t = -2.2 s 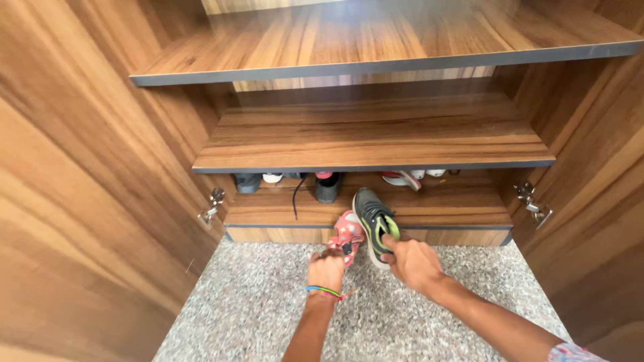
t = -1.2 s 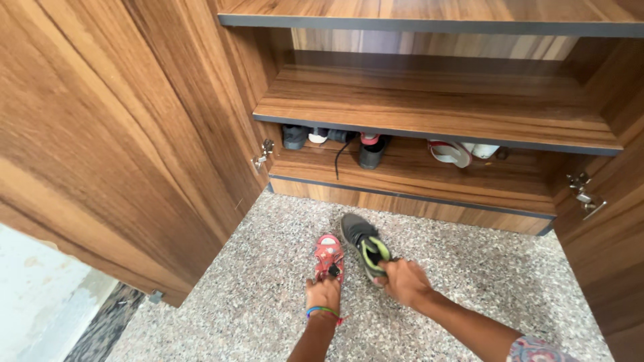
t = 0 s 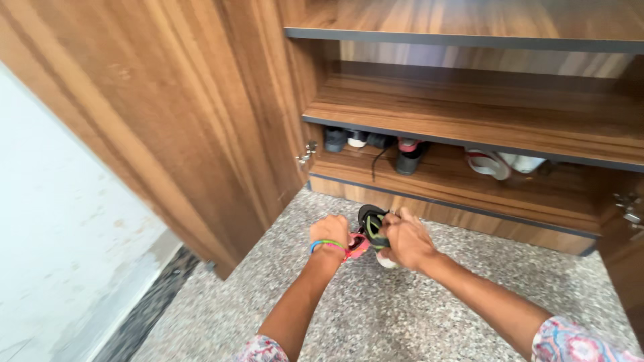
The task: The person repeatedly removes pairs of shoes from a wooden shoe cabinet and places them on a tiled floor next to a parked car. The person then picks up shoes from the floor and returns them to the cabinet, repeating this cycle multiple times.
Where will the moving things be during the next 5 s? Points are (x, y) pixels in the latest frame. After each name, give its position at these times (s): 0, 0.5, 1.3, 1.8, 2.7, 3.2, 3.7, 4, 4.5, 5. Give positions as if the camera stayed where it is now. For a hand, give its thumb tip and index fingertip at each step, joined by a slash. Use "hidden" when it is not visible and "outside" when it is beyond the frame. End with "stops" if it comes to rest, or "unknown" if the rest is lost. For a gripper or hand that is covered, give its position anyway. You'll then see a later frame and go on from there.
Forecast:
small pink sandal: (355, 245) (280, 274) outside hidden hidden hidden hidden hidden hidden hidden
gray sneaker with lime green lining: (375, 231) (312, 276) outside hidden hidden hidden hidden hidden hidden hidden
left hand: (349, 238)/(341, 230) (284, 252)/(277, 239) outside unknown
right hand: (386, 258)/(380, 237) (304, 277)/(288, 252) outside unknown

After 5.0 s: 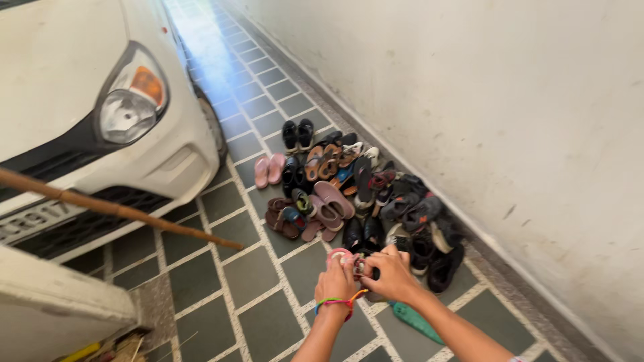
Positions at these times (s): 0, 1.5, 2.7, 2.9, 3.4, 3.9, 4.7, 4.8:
small pink sandal: (342, 260) (344, 156) (323, 173) (323, 173) hidden hidden hidden hidden
gray sneaker with lime green lining: (372, 276) (365, 157) (346, 157) (342, 157) hidden hidden hidden hidden
left hand: (350, 262)/(340, 256) (354, 180)/(344, 166) (396, 124)/(387, 94) (432, 118)/(426, 81) (560, 142)/(580, 86) outside unknown
right hand: (363, 281)/(372, 276) (358, 189)/(361, 175) (424, 126)/(446, 100) (468, 129)/(500, 102) (637, 187)/outside outside unknown

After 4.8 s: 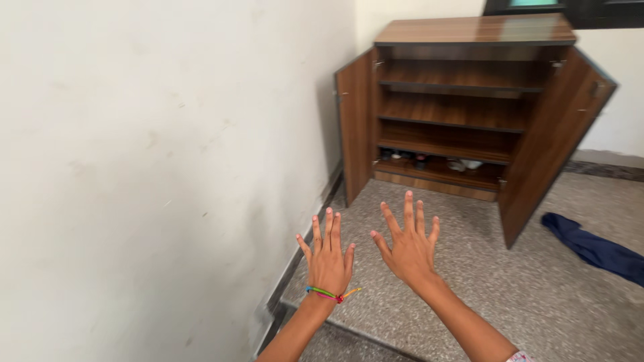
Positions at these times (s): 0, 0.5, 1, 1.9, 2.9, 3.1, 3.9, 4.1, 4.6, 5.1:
small pink sandal: (420, 158) (420, 158) (420, 158) (420, 158) (420, 158) (420, 158) (420, 158) (420, 158) (420, 158) (413, 175)
black lace-up shoe: (419, 165) (419, 165) (419, 165) (419, 165) (419, 165) (419, 165) (419, 165) (419, 165) (415, 170) (413, 179)
left hand: (352, 245)/(335, 216) (394, 190)/(380, 163) (429, 147)/(420, 121) (445, 101)/(441, 80) (416, 165)/(418, 154) (414, 181)/(417, 171) (412, 198)/(412, 185) (409, 192)/(409, 180) (402, 189)/(402, 178) (403, 188)/(404, 177)
right hand: (374, 234)/(385, 205) (411, 187)/(424, 165) (446, 146)/(461, 128) (451, 102)/(464, 88) (424, 157)/(431, 150) (420, 175)/(425, 166) (422, 191)/(426, 187) (417, 190)/(421, 183) (414, 178)/(416, 172) (412, 189)/(413, 186)

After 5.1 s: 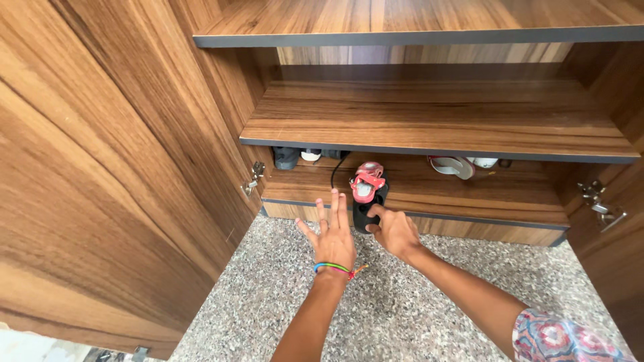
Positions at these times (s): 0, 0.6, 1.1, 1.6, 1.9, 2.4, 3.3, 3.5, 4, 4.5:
small pink sandal: (367, 182) (364, 202) (333, 288) (311, 294) (328, 291) (306, 307) outside outside outside outside
black lace-up shoe: (368, 209) (372, 232) (361, 284) (352, 291) (347, 284) (322, 295) outside outside outside outside
left hand: (339, 231)/(339, 195) (349, 239)/(345, 206) (328, 266)/(322, 267) (333, 310)/(332, 310) (321, 281)/(318, 282) (306, 311)/(296, 294) outside outside unknown
right hand: (369, 228)/(372, 215) (373, 254)/(385, 243) (379, 308)/(386, 298) (374, 339)/(372, 310) (369, 324)/(370, 305) (334, 324)/(327, 297) outside outside unknown

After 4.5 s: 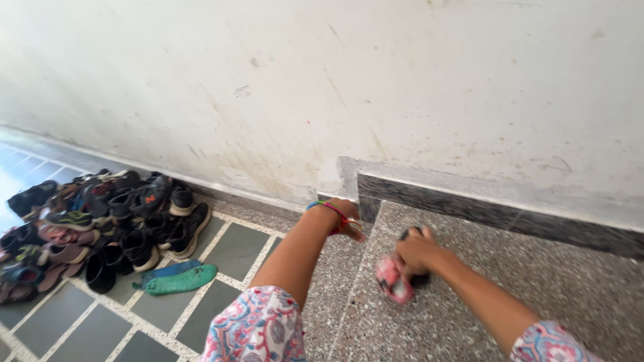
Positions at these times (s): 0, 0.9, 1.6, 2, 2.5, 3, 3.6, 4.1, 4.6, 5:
small pink sandal: (394, 280) (412, 287) (314, 240) (126, 250) outside outside (34, 255) (96, 225) (73, 222) (21, 201)
black lace-up shoe: (414, 251) (440, 267) (352, 239) (190, 225) (50, 262) hidden hidden (128, 213) (112, 216) (68, 197)
left hand: (362, 243)/(357, 224) (400, 308)/(402, 280) (316, 253)/(318, 227) (111, 259)/(113, 246) outside outside outside (66, 217)/(61, 215) (38, 209)/(37, 208) outside
right hand: (404, 281)/(404, 270) (437, 328)/(420, 303) (324, 224)/(332, 234) (121, 241)/(136, 234) outside outside outside (75, 207)/(81, 205) (50, 201)/(58, 200) outside

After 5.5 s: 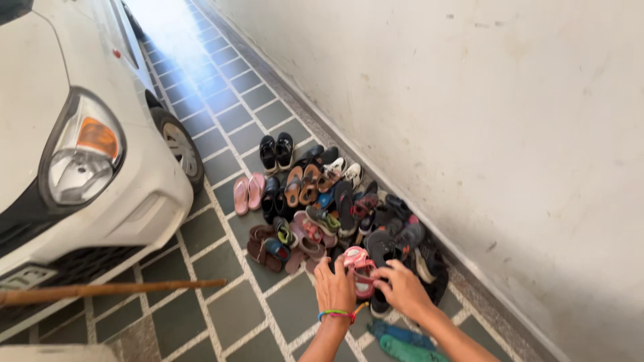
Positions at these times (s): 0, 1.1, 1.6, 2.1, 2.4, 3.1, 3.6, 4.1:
small pink sandal: (358, 270) (338, 194) (327, 180) (327, 180) (327, 180) hidden hidden hidden
black lace-up shoe: (380, 286) (358, 180) (348, 181) (348, 181) (348, 181) hidden hidden hidden
left hand: (352, 272)/(341, 256) (327, 185)/(325, 175) (331, 184)/(329, 172) (349, 163)/(352, 141) (372, 159)/(381, 132) (515, 300)/(551, 264) outside unknown
right hand: (376, 281)/(375, 274) (344, 187)/(345, 185) (342, 188)/(345, 185) (352, 167)/(363, 148) (378, 162)/(395, 136) (533, 323)/(605, 313) outside unknown

